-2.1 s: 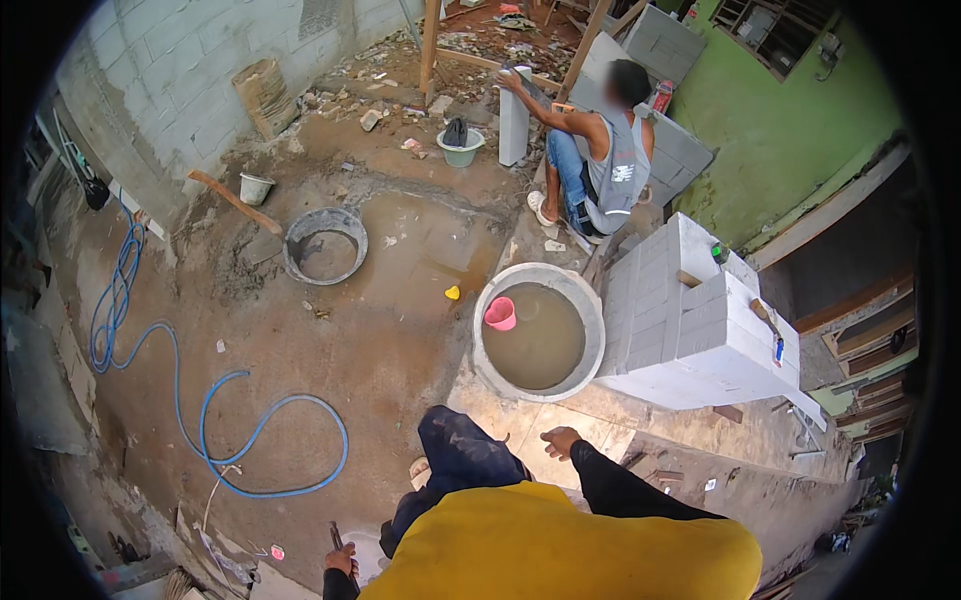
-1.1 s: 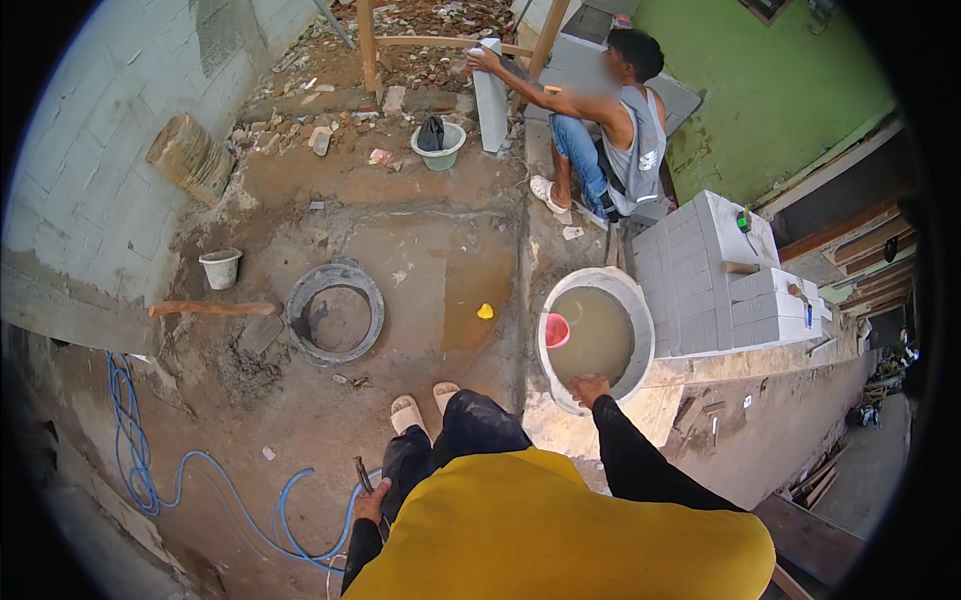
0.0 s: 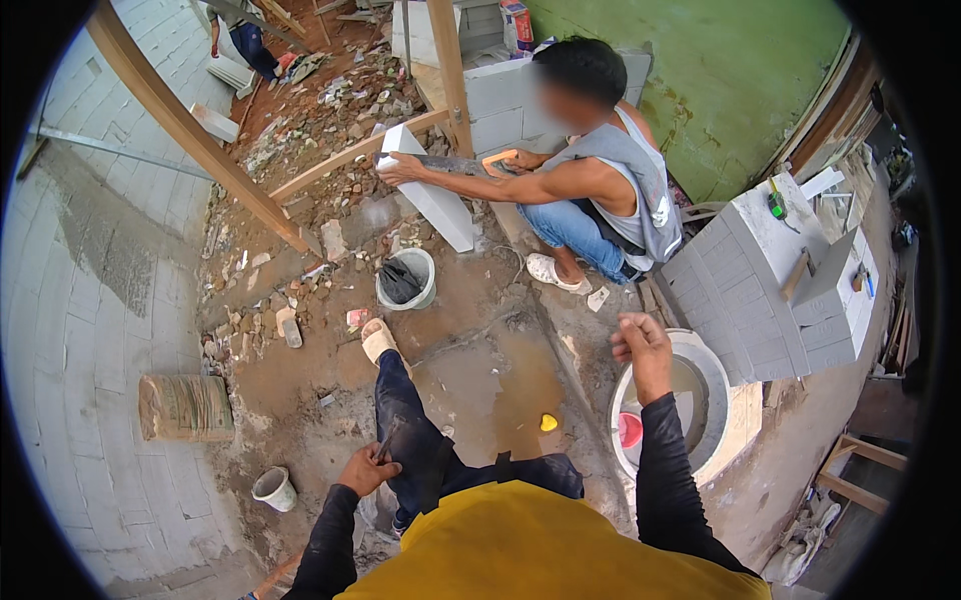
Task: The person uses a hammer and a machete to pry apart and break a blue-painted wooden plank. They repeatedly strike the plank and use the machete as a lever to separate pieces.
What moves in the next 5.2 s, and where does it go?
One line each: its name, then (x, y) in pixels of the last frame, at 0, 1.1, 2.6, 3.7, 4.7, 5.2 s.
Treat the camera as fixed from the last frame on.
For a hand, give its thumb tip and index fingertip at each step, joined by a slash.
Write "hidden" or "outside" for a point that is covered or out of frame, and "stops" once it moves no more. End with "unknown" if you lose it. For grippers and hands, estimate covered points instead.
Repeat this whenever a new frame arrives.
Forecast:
black-handled pincers: (384, 446) hidden (223, 341) (208, 340) (190, 178) (164, 141)
left hand: (396, 470)/(382, 465) (206, 375)/(198, 373) (233, 351)/(220, 363) (208, 334)/(214, 355) (187, 183)/(186, 193) (169, 143)/(165, 147)
right hand: (625, 320)/(617, 320) (485, 82)/(484, 85) (480, 72)/(480, 78) (206, 210)/(216, 207) (317, 181)/(321, 191) (229, 245)/(237, 254)

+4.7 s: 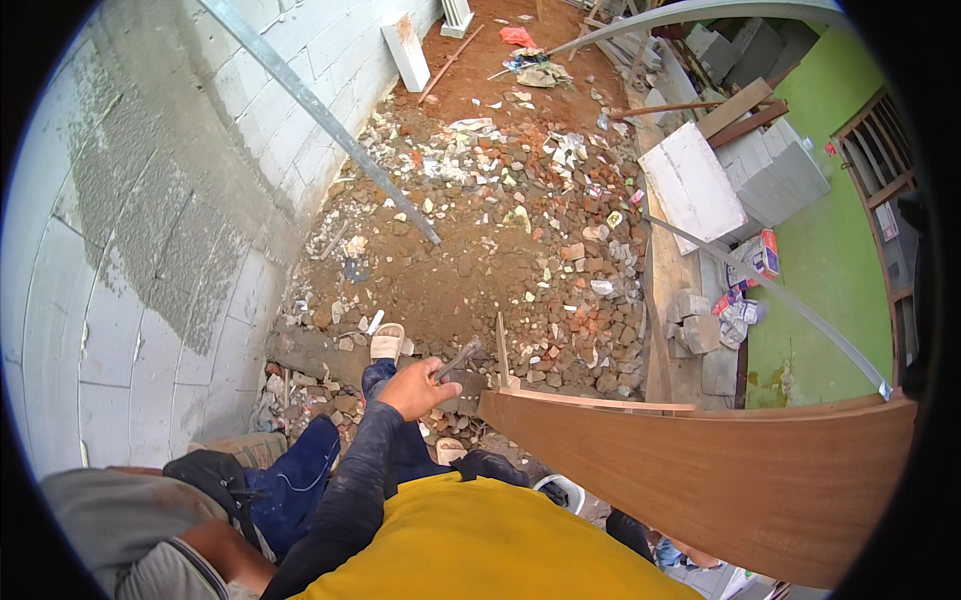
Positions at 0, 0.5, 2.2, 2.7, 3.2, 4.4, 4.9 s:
black-handled pincers: (453, 363) (388, 141) (453, 11) outside outside outside outside
left hand: (456, 391)/(435, 388) (399, 158)/(386, 161) (458, 14)/(450, 15) (467, 23)/(463, 23) outside outside outside
right hand: (595, 468)/(588, 476) (443, 447)/(443, 452) unknown

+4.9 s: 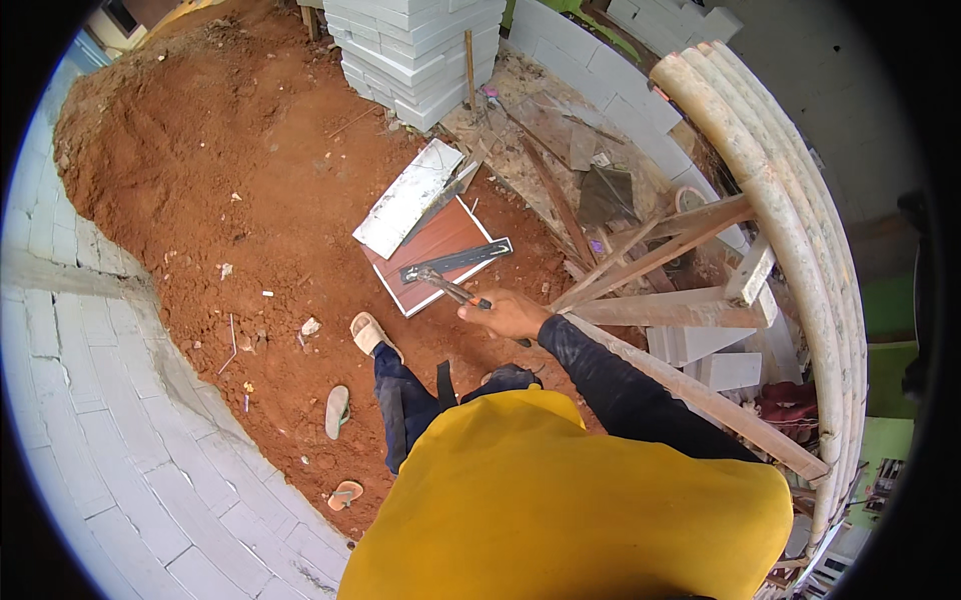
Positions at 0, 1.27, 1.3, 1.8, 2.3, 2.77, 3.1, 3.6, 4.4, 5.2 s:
black-handled pincers: (458, 292) (428, 91) (434, 87) (489, 80) (504, 85) (511, 91) (503, 85) (446, 63) (255, 53) (191, 48)
rusty machete: hidden (593, 128) (593, 128) (593, 128) (593, 128) (593, 130) (593, 89) (547, 105) (298, 26) (200, 44)
left hand: (409, 507)/(411, 508) (443, 89)/(452, 104) (446, 87)/(454, 99) (511, 87)/(509, 93) (515, 82)/(510, 84) (521, 86)/(516, 90) (517, 90)/(510, 92) (448, 67)/(437, 73) (261, 54)/(259, 51) (200, 42)/(199, 47)
right hand: (466, 314)/(477, 317) (444, 99)/(440, 110) (451, 92)/(447, 106) (574, 114)/(569, 122) (565, 128)/(561, 140) (582, 122)/(576, 127) (597, 92)/(589, 94) (546, 102)/(541, 111) (304, 19)/(312, 23) (286, 29)/(298, 32)

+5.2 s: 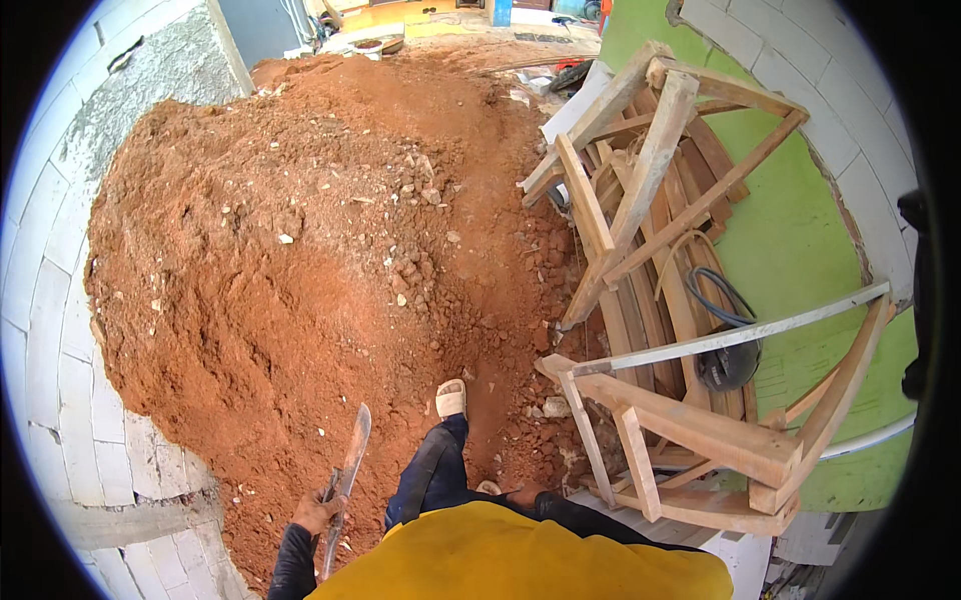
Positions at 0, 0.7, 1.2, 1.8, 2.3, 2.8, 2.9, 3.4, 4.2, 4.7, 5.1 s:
black-handled pincers: (327, 493) (447, 100) (499, 39) (491, 25) (458, 67) (476, 23) (478, 17) outside (520, 20) (566, 15) (595, 17)
rusty machete: (347, 480) (472, 86) (513, 33) (578, 64) (578, 54) (568, 50) (567, 47) (556, 45) (563, 51) (605, 36) (618, 21)
left hand: (348, 498)/(345, 501) (463, 94)/(464, 105) (509, 33)/(510, 40) (497, 26)/(488, 30) (465, 70)/(461, 71) (481, 41)/(479, 43) (483, 19)/(480, 20) outside (519, 20)/(516, 20) (568, 16)/(565, 16) (593, 17)/(593, 16)
right hand: (505, 494)/(517, 488) (471, 133)/(458, 149) (525, 46)/(512, 55) (576, 58)/(577, 64) (578, 48)/(582, 55) (565, 45)/(570, 55) (562, 42)/(567, 52) (553, 40)/(554, 46) (558, 47)/(556, 47) (596, 31)/(595, 33) (620, 22)/(620, 24)

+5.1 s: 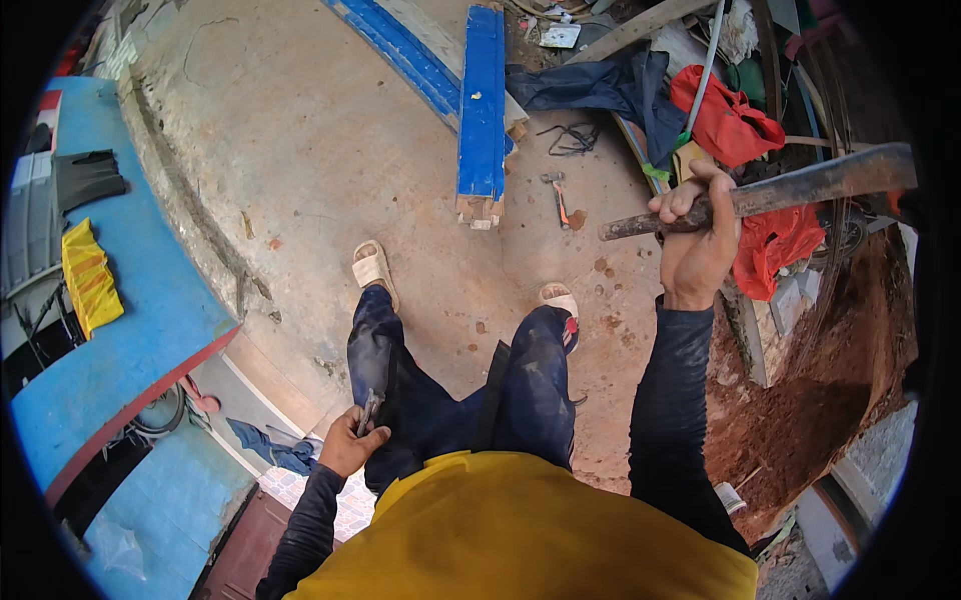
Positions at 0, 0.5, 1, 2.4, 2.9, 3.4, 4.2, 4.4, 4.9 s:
black-handled pincers: (366, 418) (428, 220) (455, 212) (470, 217) (429, 203) (436, 223) stops
rusty machete: (763, 196) (578, 191) (534, 179) (528, 208) (544, 276) (514, 268) stops
ball-peen hammer with orange and black handle: (559, 198) (559, 198) (559, 198) (559, 198) (559, 198) (559, 198) (560, 197) (547, 206) (495, 222)
blue-painted wooden plank with notched end: (482, 108) (482, 108) (482, 108) (482, 108) (482, 108) (482, 108) (485, 139) stops
left hand: (387, 426)/(370, 430) (445, 206)/(436, 214) (477, 206)/(475, 199) (488, 207)/(485, 201) (429, 174)/(445, 184) (445, 197)/(456, 213) (468, 171)/(479, 175) (476, 172)/(486, 173) (481, 174)/(492, 173)
right hand: (731, 183)/(694, 173) (590, 176)/(562, 180) (540, 169)/(518, 178) (534, 202)/(515, 196) (524, 277)/(538, 287) (525, 249)/(535, 248) (561, 213)/(578, 210) (550, 217)/(556, 226) (501, 236)/(533, 237)

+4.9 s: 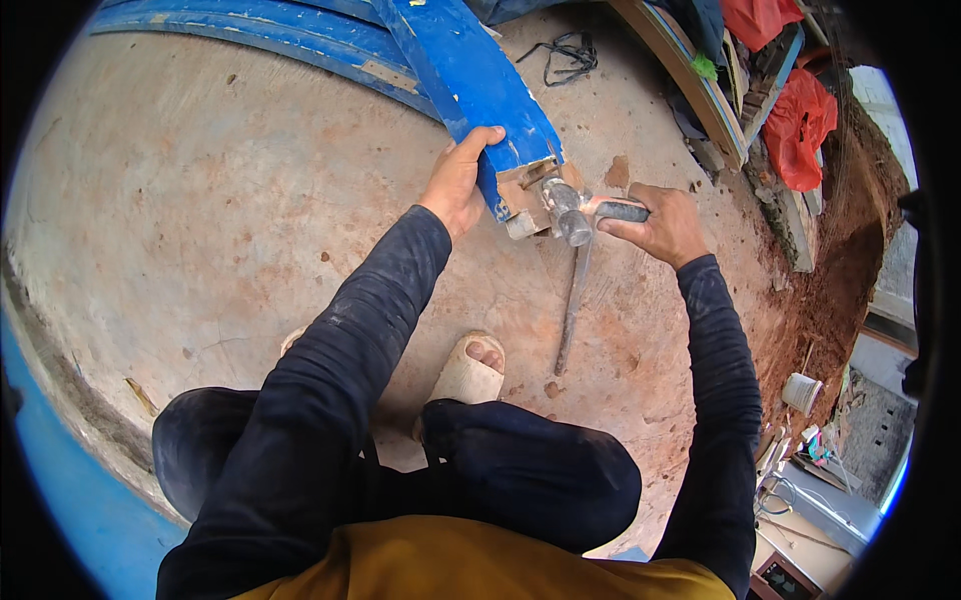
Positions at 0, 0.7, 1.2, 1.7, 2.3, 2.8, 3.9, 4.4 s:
ball-peen hammer with orange and black handle: (604, 210) (622, 209) (670, 196) (685, 186) (773, 224) (764, 247) (571, 230) (575, 219)
left hand: (498, 125)/(501, 127) (500, 122)/(503, 131) (496, 127)/(497, 137) (495, 128)/(493, 137) (487, 133)/(487, 141) (487, 128)/(488, 136) (485, 129)/(482, 135) (478, 138)/(478, 142)
right hand: (594, 238)/(635, 217) (623, 232)/(618, 240) (664, 220)/(653, 227) (677, 216)/(662, 218) (715, 219)/(688, 211) (758, 249)/(727, 231) (572, 238)/(586, 233) (568, 255)/(578, 247)

